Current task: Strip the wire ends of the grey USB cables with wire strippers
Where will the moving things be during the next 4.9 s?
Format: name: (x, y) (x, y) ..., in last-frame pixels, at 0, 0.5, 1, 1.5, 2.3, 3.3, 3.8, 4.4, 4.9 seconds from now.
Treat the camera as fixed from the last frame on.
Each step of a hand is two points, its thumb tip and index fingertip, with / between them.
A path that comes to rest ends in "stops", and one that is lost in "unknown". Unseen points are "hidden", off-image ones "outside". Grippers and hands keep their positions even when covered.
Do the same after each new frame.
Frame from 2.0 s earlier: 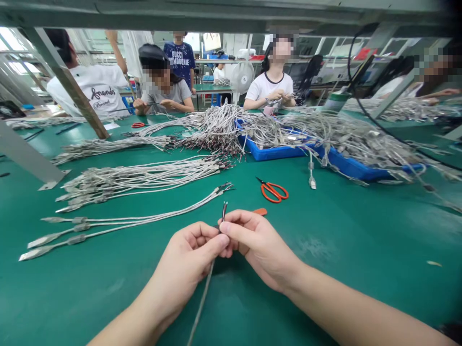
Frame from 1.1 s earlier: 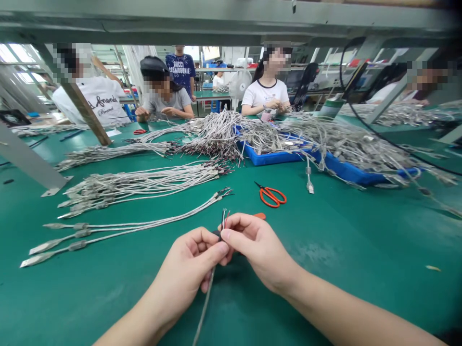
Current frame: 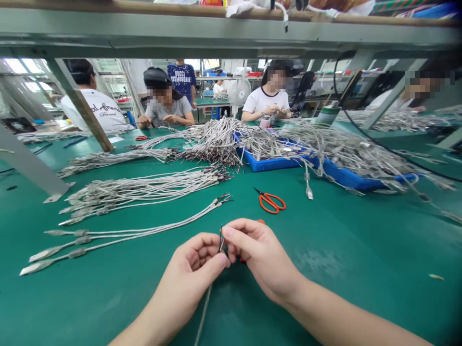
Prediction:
grey USB cable: (202, 320) (199, 320) (190, 338) outside outside (199, 306) outside (160, 181) hidden
left hand: (230, 248)/(230, 254) (225, 243)/(223, 268) (223, 245)/(224, 267) (222, 238)/(223, 254) (216, 237)/(214, 259) (230, 337)/outside unknown
right hand: (223, 227)/(224, 238) (216, 238)/(216, 246) (220, 232)/(223, 246) (222, 230)/(221, 243) (226, 227)/(214, 237) (234, 219)/(234, 224) (253, 213)/(253, 218) (236, 158)/(232, 160) (223, 209)/(224, 214)

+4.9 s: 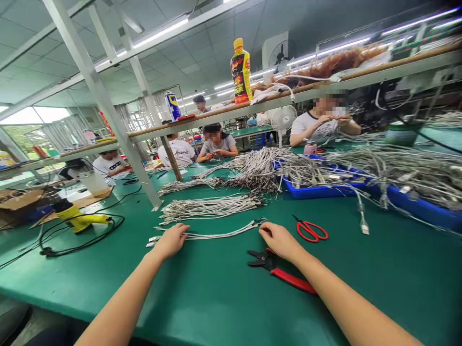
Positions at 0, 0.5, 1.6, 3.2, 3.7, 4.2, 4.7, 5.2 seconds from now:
grey USB cable: (206, 238) (206, 238) (209, 235) hidden hidden (157, 273) (168, 266) (170, 263)
left hand: (189, 234)/(190, 227) (180, 240)/(179, 233) (179, 241)/(175, 247) unknown

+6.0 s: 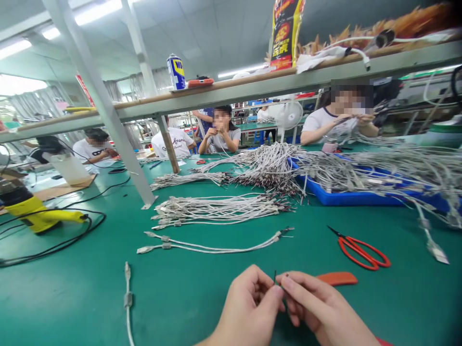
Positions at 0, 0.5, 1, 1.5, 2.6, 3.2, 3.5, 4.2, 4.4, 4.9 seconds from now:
grey USB cable: (131, 339) outside outside (146, 345) outside outside outside outside outside outside
left hand: (284, 286)/(276, 296) (282, 301)/(277, 299) (282, 292)/(278, 298) (281, 283)/(276, 300) (284, 294)/(281, 300) (280, 285)/(275, 300) (280, 286)/(274, 301) (283, 295)/(282, 304) (284, 296)/(283, 302) (282, 291)/(291, 307)

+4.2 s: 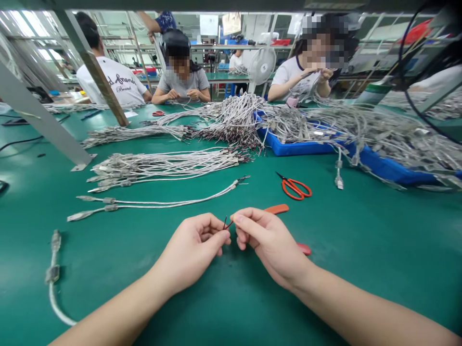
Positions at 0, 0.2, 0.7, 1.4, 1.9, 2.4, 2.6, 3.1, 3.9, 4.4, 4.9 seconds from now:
grey USB cable: (69, 321) (66, 323) (86, 315) (109, 302) (103, 304) (88, 307) (90, 308) (94, 309) (79, 317) stops
left hand: (231, 231)/(229, 237) (231, 231)/(230, 236) (230, 228)/(236, 239) (234, 230)/(231, 234) (234, 232)/(241, 234) (232, 227)/(232, 243) (231, 229)/(230, 244) (229, 223)/(231, 236) (228, 221)/(225, 234) (226, 220)/(222, 233) (231, 224)/(227, 236)
right hand: (233, 214)/(235, 226) (234, 215)/(234, 223) (231, 214)/(230, 218) (225, 220)/(226, 226) (233, 213)/(230, 217) (233, 218)/(226, 223) (231, 222)/(228, 226) (233, 214)/(229, 217) (243, 211)/(225, 221) (237, 217)/(228, 218) (230, 220)/(229, 224)

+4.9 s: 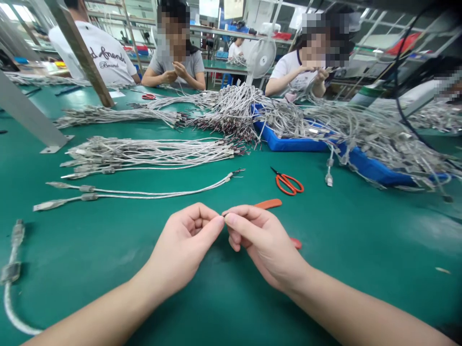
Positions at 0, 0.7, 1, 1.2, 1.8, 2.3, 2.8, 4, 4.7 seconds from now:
grey USB cable: (30, 331) (43, 323) (50, 319) (49, 321) (49, 320) (50, 319) (46, 324) (44, 324) (31, 333)
right hand: (227, 213)/(224, 217) (234, 202)/(237, 215) (228, 211)/(225, 215) (225, 218)/(222, 221) (225, 217)/(227, 221) (223, 219)/(225, 222) (221, 221)/(224, 224) (223, 218)/(229, 224) (226, 212)/(225, 218)

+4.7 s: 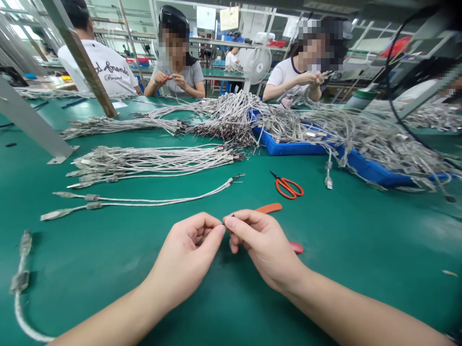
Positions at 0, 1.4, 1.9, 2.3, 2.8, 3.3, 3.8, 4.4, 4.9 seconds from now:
left hand: (227, 225)/(229, 239) (222, 219)/(218, 233) (224, 221)/(221, 236) (224, 219)/(219, 235) (226, 220)/(219, 234) (224, 216)/(216, 232) (226, 220)/(218, 236) (224, 217)/(218, 230) (227, 220)/(220, 234)
right hand: (226, 218)/(226, 224) (240, 210)/(225, 219) (230, 218)/(225, 226) (226, 217)/(228, 227) (227, 217)/(226, 228) (232, 214)/(225, 223) (227, 221)/(226, 227) (226, 219)/(226, 227) (226, 217)/(229, 226)

